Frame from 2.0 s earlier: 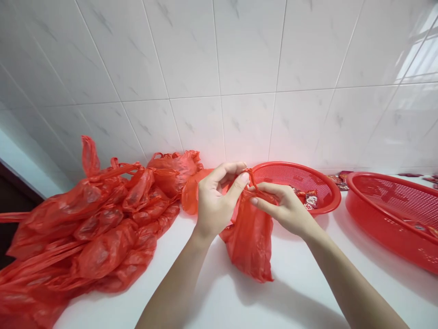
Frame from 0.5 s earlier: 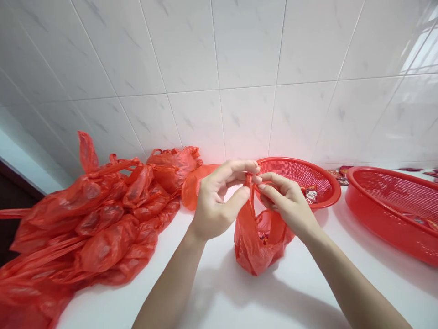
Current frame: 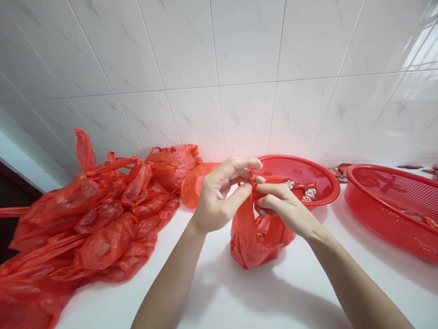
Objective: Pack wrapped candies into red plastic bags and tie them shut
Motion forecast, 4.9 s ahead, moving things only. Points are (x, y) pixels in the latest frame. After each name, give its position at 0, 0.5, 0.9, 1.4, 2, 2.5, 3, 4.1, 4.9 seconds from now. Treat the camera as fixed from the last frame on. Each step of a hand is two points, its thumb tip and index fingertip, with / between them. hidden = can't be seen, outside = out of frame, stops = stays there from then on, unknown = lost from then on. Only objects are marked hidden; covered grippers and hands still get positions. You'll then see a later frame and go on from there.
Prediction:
red plastic bag of candies: (259, 234) (257, 237) (263, 235) (263, 227) (261, 231) (249, 224) (257, 222) (281, 223) (289, 220)
left hand: (253, 184)/(264, 170) (255, 188)/(266, 176) (250, 177)/(246, 176) (248, 175)/(247, 167) (246, 168)/(244, 165) (247, 186)/(256, 177) (255, 188)/(266, 176) (261, 205)/(270, 215) (265, 179)/(266, 189)
right hand: (260, 200)/(268, 210) (264, 201)/(251, 193) (268, 176)/(264, 188) (275, 168)/(274, 181) (253, 195)/(252, 198) (248, 209)/(243, 207) (244, 193)/(259, 214) (263, 179)/(257, 193) (269, 180)/(255, 179)

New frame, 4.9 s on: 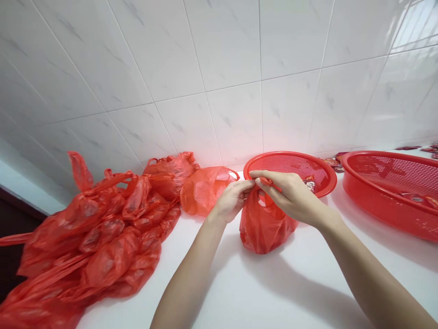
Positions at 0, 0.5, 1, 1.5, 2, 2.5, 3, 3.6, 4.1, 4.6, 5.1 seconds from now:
red plastic bag of candies: (266, 221) (247, 206) (226, 197) (272, 245) (212, 213) (135, 213) (83, 214) (73, 215) stops
translucent red plastic bag: (204, 190) (204, 190) (204, 190) (204, 190) (204, 190) (204, 190) (204, 190) (204, 191) (203, 213) (263, 264) (282, 252)
small crumpled red plastic bag: hidden hidden hidden hidden hidden hidden hidden hidden (206, 211) (257, 246) (268, 229)
left hand: (257, 179)/(260, 188) (225, 163)/(222, 168) (202, 162)/(201, 169) (267, 187)/(261, 169) (211, 181)/(204, 196) unknown
right hand: (260, 180)/(247, 180) (266, 175)/(268, 188) (259, 183)/(268, 198) (259, 182)/(268, 200) (296, 183)/(287, 174) (321, 165)/(316, 170) (313, 172)/(306, 174) (322, 176)/(311, 179) (259, 197)/(247, 188) (281, 219)/(251, 205) (285, 218)/(272, 228)

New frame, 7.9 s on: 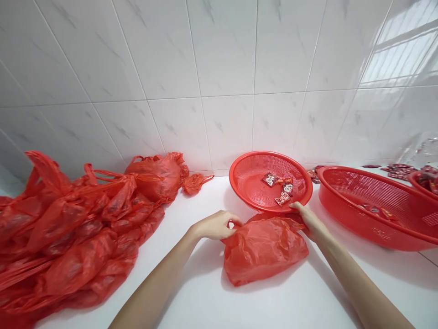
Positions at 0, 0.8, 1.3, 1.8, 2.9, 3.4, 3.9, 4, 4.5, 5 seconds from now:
translucent red plastic bag: (266, 249) (269, 241) (268, 235) (268, 235) (264, 237) stops
red plastic colander basket: (270, 182) (262, 164) (261, 162) (273, 151) (281, 177) outside outside outside (417, 220) (382, 212)
red plastic colander basket: (380, 207) (380, 207) (380, 207) (380, 207) (380, 207) (340, 193) (321, 186) (297, 180) (273, 184) (273, 187)
bunch of wrapped candies: (280, 187) (264, 198) (256, 199) (246, 223) (252, 230) (255, 233) stops
left hand: (238, 236)/(245, 237) (245, 241)/(255, 223) (242, 241)/(252, 220) (239, 239)/(248, 225) unknown
right hand: (286, 206)/(283, 210) (291, 205)/(289, 208) (291, 204)/(289, 210) (295, 200)/(291, 203) (355, 188)/(354, 190) outside outside outside outside (412, 248)/(435, 249)

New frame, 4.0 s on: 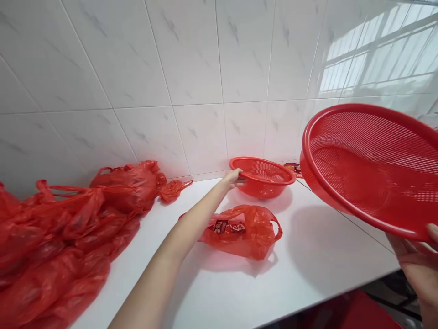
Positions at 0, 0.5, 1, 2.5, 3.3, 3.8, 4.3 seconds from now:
red plastic colander basket: (373, 172) (338, 198) (313, 194) stops
red plastic colander basket: (262, 177) (241, 183) (236, 184) stops
bunch of wrapped candies: (229, 227) (229, 227) (229, 227) (224, 235) (220, 230) (221, 233) (221, 236)
left hand: (245, 167)/(247, 170) (223, 183)/(221, 186) (215, 197)/(213, 202) (219, 251)/(220, 230) (207, 242)/(212, 234) (205, 250)/(218, 233) (189, 251)/(194, 229)
right hand: (412, 214)/(418, 219) (355, 213)/(361, 220) (336, 219)/(350, 217) (227, 244)/(220, 227) unknown

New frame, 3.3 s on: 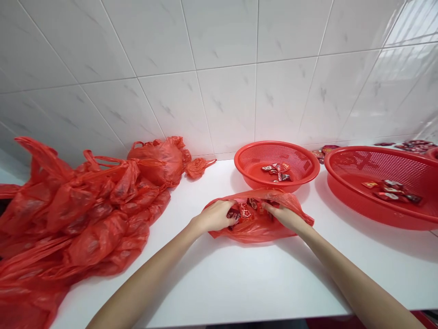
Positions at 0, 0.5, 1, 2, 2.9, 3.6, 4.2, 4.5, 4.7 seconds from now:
translucent red plastic bag: (257, 218) (262, 215) (267, 224) (255, 223) (263, 205) (269, 223) (272, 220) (274, 223) (276, 220)
bunch of wrapped candies: (246, 211) (251, 216) (251, 219) hidden hidden hidden hidden hidden hidden
left hand: (234, 221)/(238, 214) (233, 230)/(246, 215) (219, 231)/(222, 209) (266, 166)/(263, 135) (237, 172)/(247, 156) (281, 175)/(294, 169) (268, 179)/(267, 172) (270, 210)/(279, 210) (270, 209)/(278, 215)

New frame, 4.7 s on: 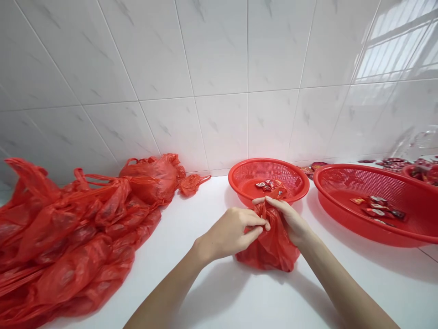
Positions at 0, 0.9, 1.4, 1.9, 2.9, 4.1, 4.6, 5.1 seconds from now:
translucent red plastic bag: (270, 241) (264, 239) (259, 239) (256, 236) (241, 222) (238, 218) (182, 177) (139, 183)
left hand: (262, 229)/(271, 236) (263, 221)/(263, 206) (259, 200)/(264, 209) (247, 192)/(248, 199) (239, 186)/(239, 192) (239, 185)/(233, 188) (141, 125)/(140, 135) unknown
right hand: (264, 197)/(254, 203) (269, 201)/(259, 200) (260, 213)/(255, 187) (262, 221)/(245, 215) (255, 215)/(250, 204) (246, 226)/(246, 202) (248, 236)/(247, 232) (250, 241)/(247, 240)

